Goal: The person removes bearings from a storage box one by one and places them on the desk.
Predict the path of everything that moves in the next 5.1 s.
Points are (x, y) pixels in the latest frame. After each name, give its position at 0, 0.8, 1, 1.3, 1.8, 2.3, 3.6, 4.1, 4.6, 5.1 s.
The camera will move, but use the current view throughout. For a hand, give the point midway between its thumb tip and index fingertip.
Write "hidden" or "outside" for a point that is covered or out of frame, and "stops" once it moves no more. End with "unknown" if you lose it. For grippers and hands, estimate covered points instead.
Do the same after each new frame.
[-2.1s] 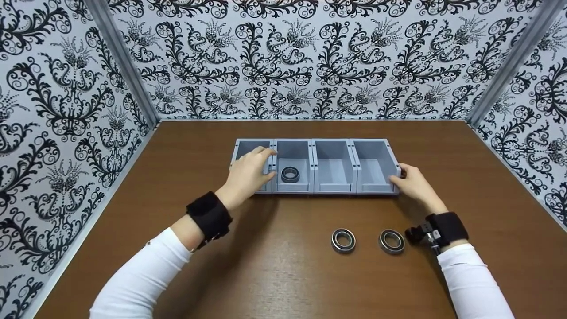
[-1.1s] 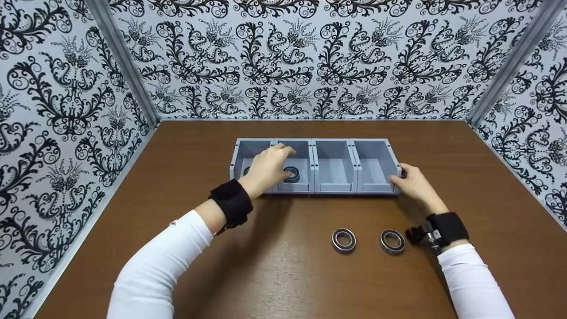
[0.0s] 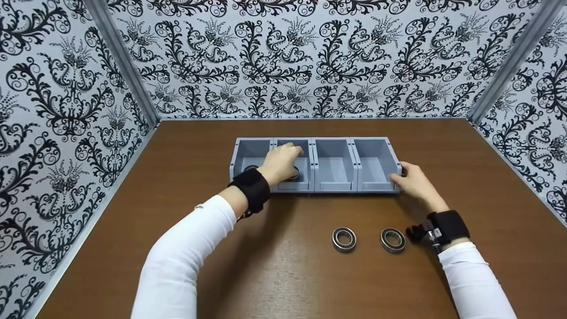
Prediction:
black and silver ball bearing: (291, 173) (291, 173) (291, 173) hidden hidden hidden hidden (299, 170) (299, 167) (300, 162)

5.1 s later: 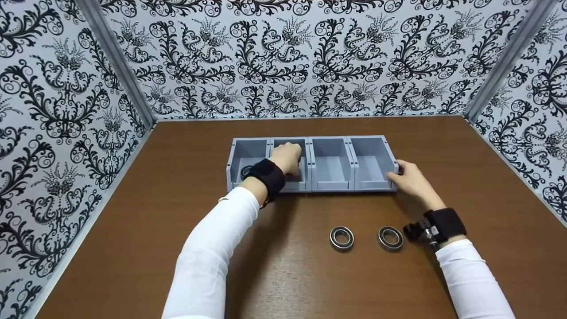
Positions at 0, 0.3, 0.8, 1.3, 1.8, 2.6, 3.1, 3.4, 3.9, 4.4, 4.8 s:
black and silver ball bearing: (297, 162) (296, 161) (296, 159) hidden hidden hidden (296, 149) (296, 148) stops
left hand: (295, 170) (294, 169) (295, 167) (294, 165) (297, 164) (296, 160) (297, 159) (298, 158) (300, 158) (299, 155) (301, 153)

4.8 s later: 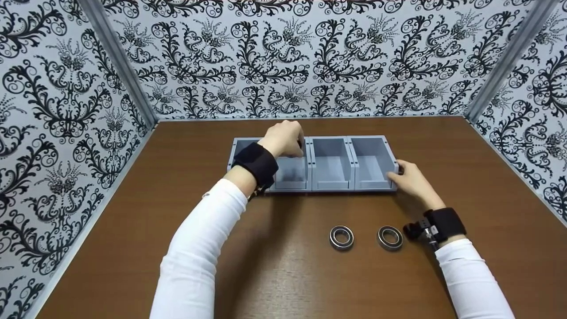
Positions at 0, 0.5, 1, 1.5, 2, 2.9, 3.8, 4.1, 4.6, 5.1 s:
black and silver ball bearing: (298, 144) (296, 145) (295, 147) (294, 152) (294, 157) (292, 168) (291, 177) (291, 181) (292, 189) (292, 196)
left hand: (301, 153) (297, 153) (299, 155) (298, 160) (298, 165) (297, 174) (296, 184) (297, 188) (297, 195) (297, 203)

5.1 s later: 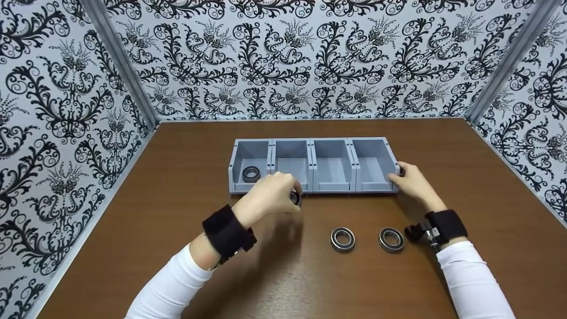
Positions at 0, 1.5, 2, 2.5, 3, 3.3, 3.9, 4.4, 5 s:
black and silver ball bearing: (293, 198) (296, 220) (297, 226) (297, 230) (297, 233) stops
left hand: (299, 205) (303, 229) (303, 234) (302, 238) (302, 241) stops

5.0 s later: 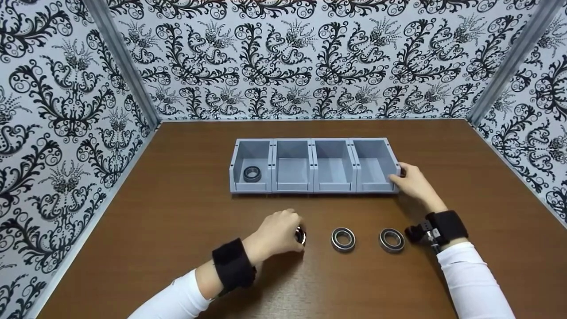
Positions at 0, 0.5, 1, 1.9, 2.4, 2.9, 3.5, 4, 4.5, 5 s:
left hand: (302, 245) (302, 245) (304, 245) (304, 244) (300, 231) (291, 219) (276, 199) (268, 185) (261, 178) (261, 173)

